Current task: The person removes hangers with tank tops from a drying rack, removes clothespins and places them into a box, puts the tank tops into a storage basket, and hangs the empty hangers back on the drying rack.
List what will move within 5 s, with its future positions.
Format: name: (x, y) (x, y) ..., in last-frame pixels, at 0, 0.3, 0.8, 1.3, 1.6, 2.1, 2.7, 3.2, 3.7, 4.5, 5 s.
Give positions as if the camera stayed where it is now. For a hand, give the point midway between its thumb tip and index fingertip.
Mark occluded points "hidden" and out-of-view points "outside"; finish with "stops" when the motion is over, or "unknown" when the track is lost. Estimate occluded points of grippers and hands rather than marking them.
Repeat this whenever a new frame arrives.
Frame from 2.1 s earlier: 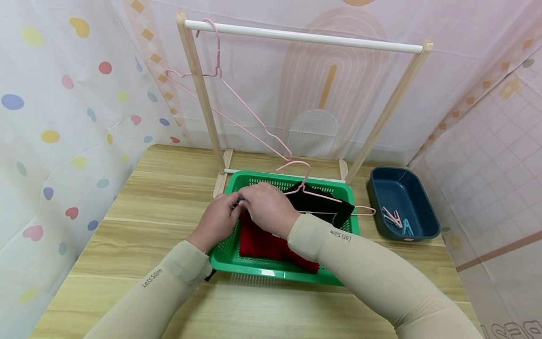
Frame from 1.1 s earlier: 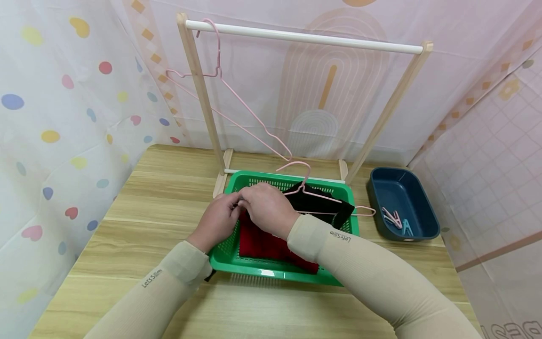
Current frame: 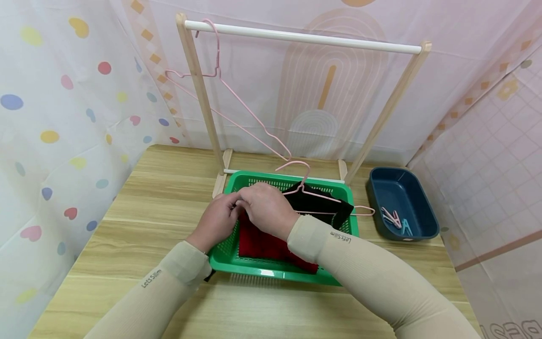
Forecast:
black tank top: (321, 205) (321, 205) (321, 206) (321, 205) (321, 205) (321, 206) (331, 207) (294, 215) (304, 218) stops
light blue clothespin: hidden hidden hidden hidden hidden (250, 197) (271, 198) (306, 198) (356, 192) (405, 195) (416, 209)
right hand: (227, 202) (227, 203) (226, 203) (226, 202) (227, 201) (234, 197) (254, 198) (289, 197) (338, 191) (386, 192) (400, 204)

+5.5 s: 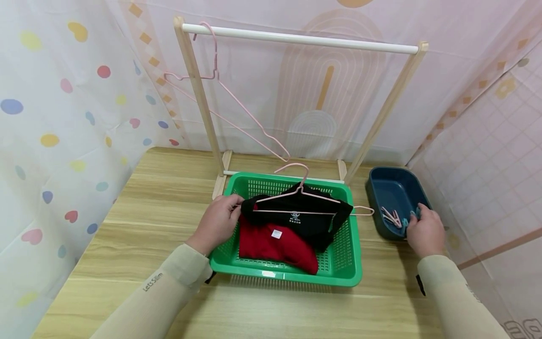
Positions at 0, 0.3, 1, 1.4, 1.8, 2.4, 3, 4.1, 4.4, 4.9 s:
right hand: (403, 209) (403, 211) (400, 214) (398, 215) (397, 216) (395, 217) (395, 217) (395, 220) stops

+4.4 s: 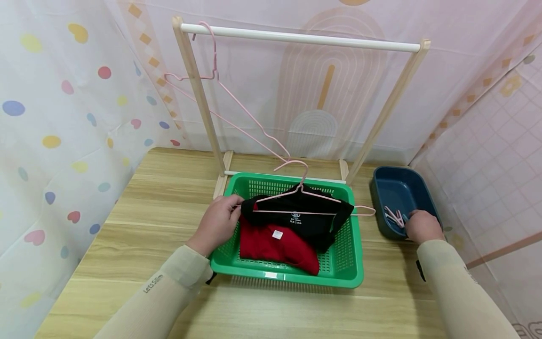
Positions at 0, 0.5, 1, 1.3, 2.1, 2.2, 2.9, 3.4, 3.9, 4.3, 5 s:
right hand: (397, 220) (397, 222) (397, 223) (398, 225) (400, 221) (401, 219) (383, 193) (353, 190) (333, 195) (324, 201) (325, 199)

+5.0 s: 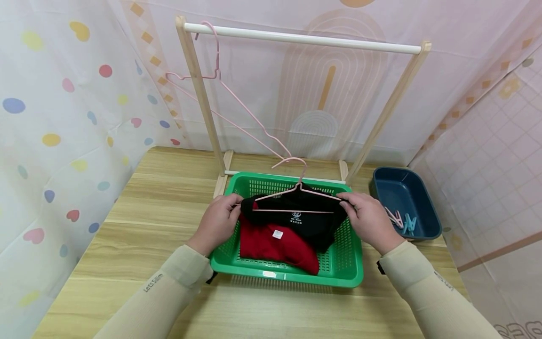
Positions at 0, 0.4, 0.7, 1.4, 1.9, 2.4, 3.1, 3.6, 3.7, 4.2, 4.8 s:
pink wire hanger: (300, 197) (299, 196) (298, 195) (297, 194) (297, 194) (297, 194) (297, 193) (294, 192) (293, 191) (290, 190) (285, 189)
left hand: (232, 205) (232, 205) (231, 205) (231, 205) (230, 206) (230, 206) (229, 204) (228, 202) (227, 201) (225, 199) (221, 198)
right hand: (325, 199) (327, 199) (329, 198) (331, 197) (332, 197) (333, 196) (333, 194) (338, 192) (338, 192) (341, 192) (343, 192)

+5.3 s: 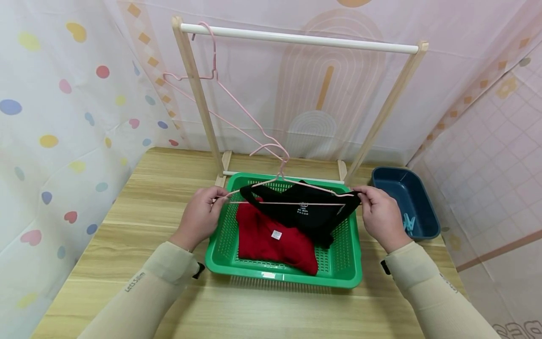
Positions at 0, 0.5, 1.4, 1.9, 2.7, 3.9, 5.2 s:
pink wire hanger: (279, 187) (278, 186) (274, 185) (272, 185) stops

